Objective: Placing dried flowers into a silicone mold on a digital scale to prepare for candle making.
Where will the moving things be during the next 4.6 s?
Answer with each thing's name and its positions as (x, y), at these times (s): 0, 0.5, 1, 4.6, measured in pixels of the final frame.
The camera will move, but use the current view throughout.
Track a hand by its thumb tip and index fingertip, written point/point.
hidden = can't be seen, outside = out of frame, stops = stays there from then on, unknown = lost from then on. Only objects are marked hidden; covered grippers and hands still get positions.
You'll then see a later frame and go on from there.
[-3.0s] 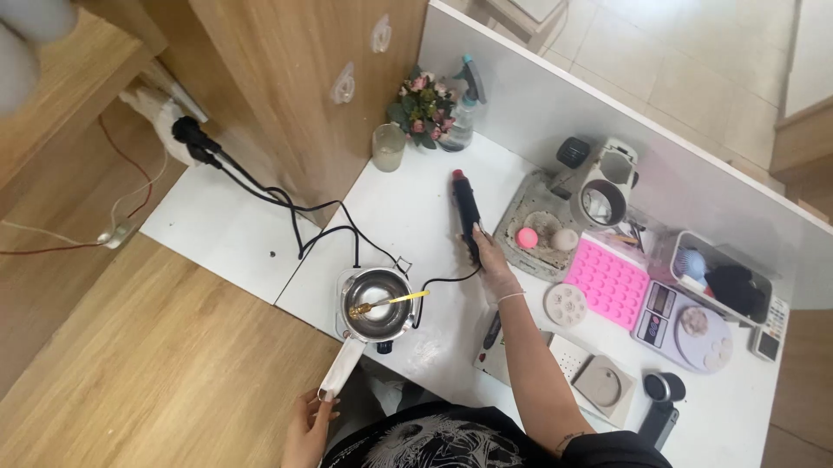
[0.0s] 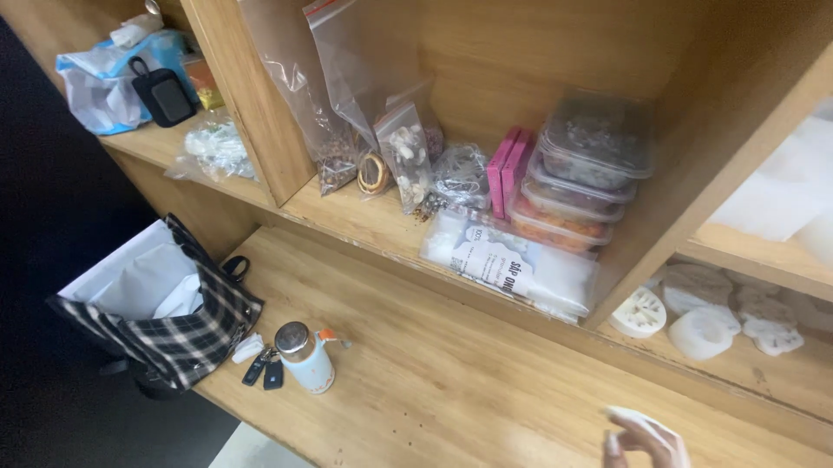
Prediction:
clear box of teal and white dried flowers: (596, 138) (596, 138) (596, 138) (403, 358)
right hand: (613, 432)/(615, 413) (422, 372)/(423, 353) (406, 385)/(409, 370) (459, 388)/(476, 364)

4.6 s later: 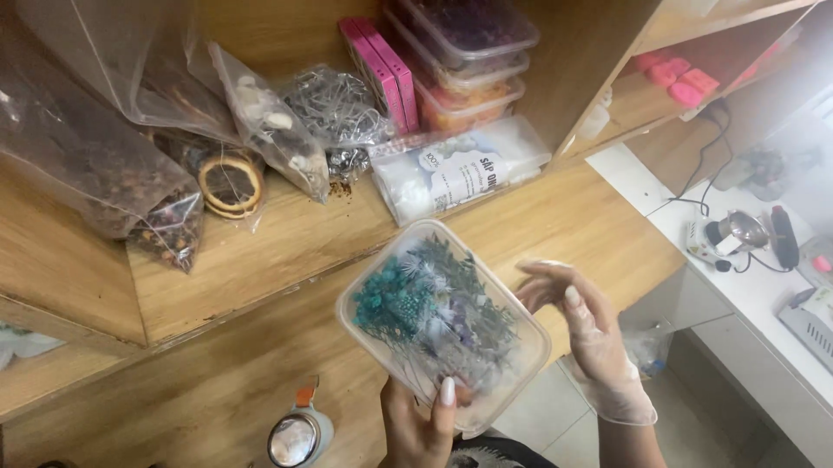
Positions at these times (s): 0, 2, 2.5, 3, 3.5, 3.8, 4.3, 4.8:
clear box of teal and white dried flowers: (440, 325) hidden hidden hidden (492, 27) (492, 19) stops
clear box of purple and pink dried flowers: (465, 26) (670, 26) (666, 48) (688, 57) (780, 133) (802, 175) (660, 331) (471, 355)
right hand: (565, 291)/(531, 266) (571, 145)/(646, 156) (574, 152)/(648, 164) (592, 152)/(670, 165) (696, 191)/(777, 210) (739, 230)/(817, 237) (720, 323)/(699, 323) (576, 218)/(571, 182)

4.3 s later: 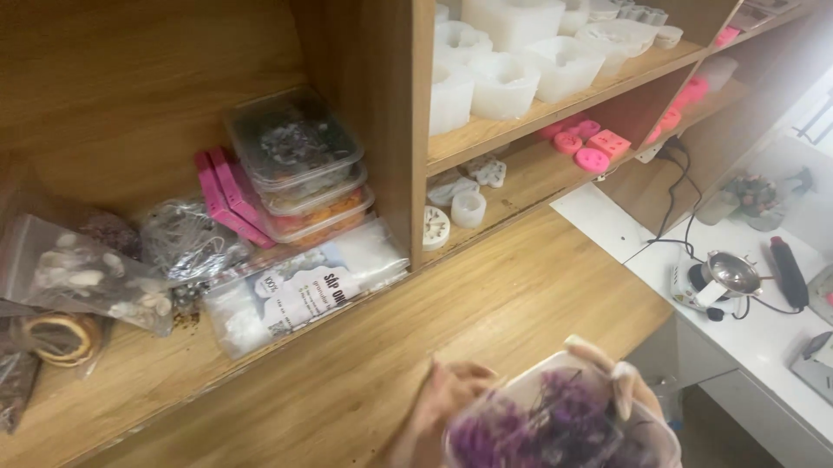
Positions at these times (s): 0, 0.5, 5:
clear box of teal and white dried flowers: (294, 138) (294, 138) outside
clear box of purple and pink dried flowers: (553, 423) (423, 430) hidden
clear box of light blue and beige dried flowers: (312, 189) (312, 189) (340, 388)
left hand: (447, 360)/(474, 360) (489, 421)/(510, 418) outside
right hand: (637, 401)/(619, 399) (429, 304)/(420, 265) (447, 443)/outside

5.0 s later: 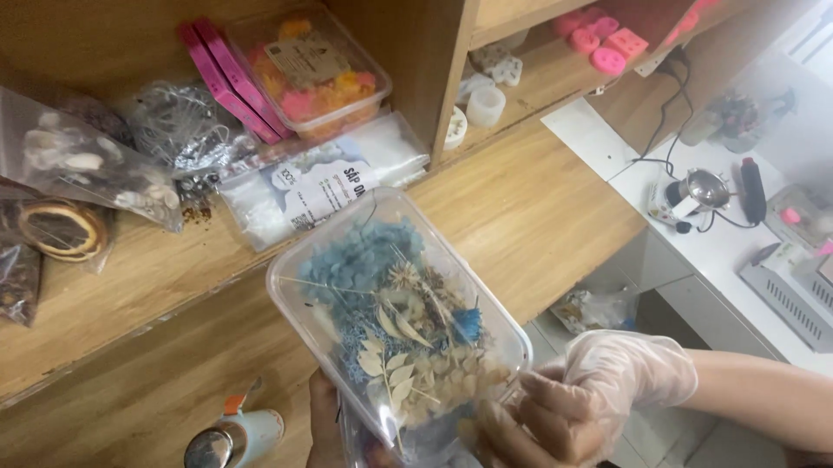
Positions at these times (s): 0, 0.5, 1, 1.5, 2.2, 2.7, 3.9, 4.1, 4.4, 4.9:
clear box of teal and white dried flowers: (404, 448) (451, 447) (469, 440) (479, 404) (477, 377) (480, 368) (318, 137) (321, 156) (350, 224) (370, 322)
clear box of light blue and beige dried flowers: (397, 319) (429, 310) (450, 286) (434, 258) (426, 226) (424, 217) (599, 216) (618, 216) (592, 205) (415, 100)
left hand: (322, 417)/(377, 418) (359, 346)/(402, 327) (372, 351)/(403, 334) (388, 339)/(401, 304) (392, 319)/(382, 280) (391, 321)/(388, 286) (230, 133)/(270, 109) (233, 144)/(276, 124) (252, 239)/(294, 202) (308, 400)/(331, 370)
right hand: (520, 370)/(488, 407) (525, 361)/(508, 382) (549, 352)/(533, 361) (542, 330)/(518, 329) (528, 306)/(499, 297) (515, 291)/(493, 276) unknown

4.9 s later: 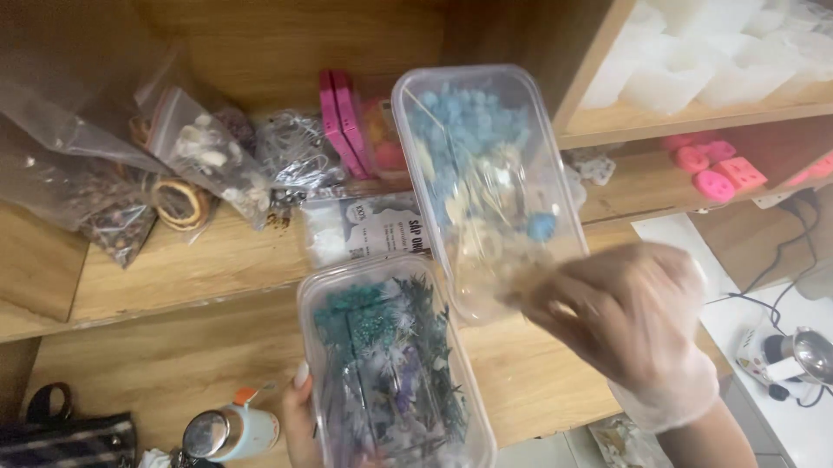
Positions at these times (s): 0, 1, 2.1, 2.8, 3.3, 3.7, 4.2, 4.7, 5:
clear box of teal and white dried flowers: (388, 371) (422, 362) (460, 309) (398, 359) (336, 284) (266, 198) (284, 150) (334, 176) (398, 131)
clear box of purple and pink dried flowers: hidden (362, 407) (402, 356) (363, 339) (325, 321) (288, 305) (293, 240) (341, 269) (334, 215)
clear box of light blue and beige dried flowers: (488, 189) (411, 116) (411, 116) (411, 116) (414, 103) (442, 88) (414, 110) (406, 88) (406, 88)
left hand: (302, 426)/(334, 404) (357, 345)/(406, 327) (360, 326)/(407, 308) (341, 386)/(398, 372) unknown
right hand: (523, 306)/(549, 297) (468, 460)/(469, 406) (533, 386)/(559, 372) (482, 297)/(489, 268) (448, 158)/(447, 155) (502, 120)/(504, 84) (463, 132)/(470, 121) (401, 263)/(375, 203) (475, 158)/(495, 142)

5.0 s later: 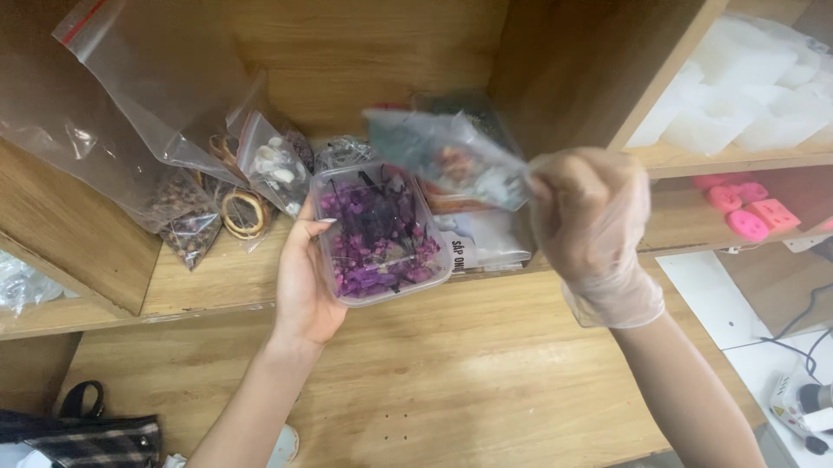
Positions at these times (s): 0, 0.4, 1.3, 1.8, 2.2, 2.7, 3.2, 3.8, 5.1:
clear box of teal and white dried flowers: (449, 159) (483, 108) hidden hidden hidden hidden hidden hidden hidden
clear box of purple and pink dried flowers: (380, 231) (389, 259) outside outside outside outside outside outside outside
left hand: (324, 224)/(330, 174) (332, 262)/(360, 236) (701, 407)/(772, 441) outside outside outside outside outside outside
right hand: (516, 184)/(537, 171) (552, 176)/(544, 159) outside outside outside outside outside outside outside

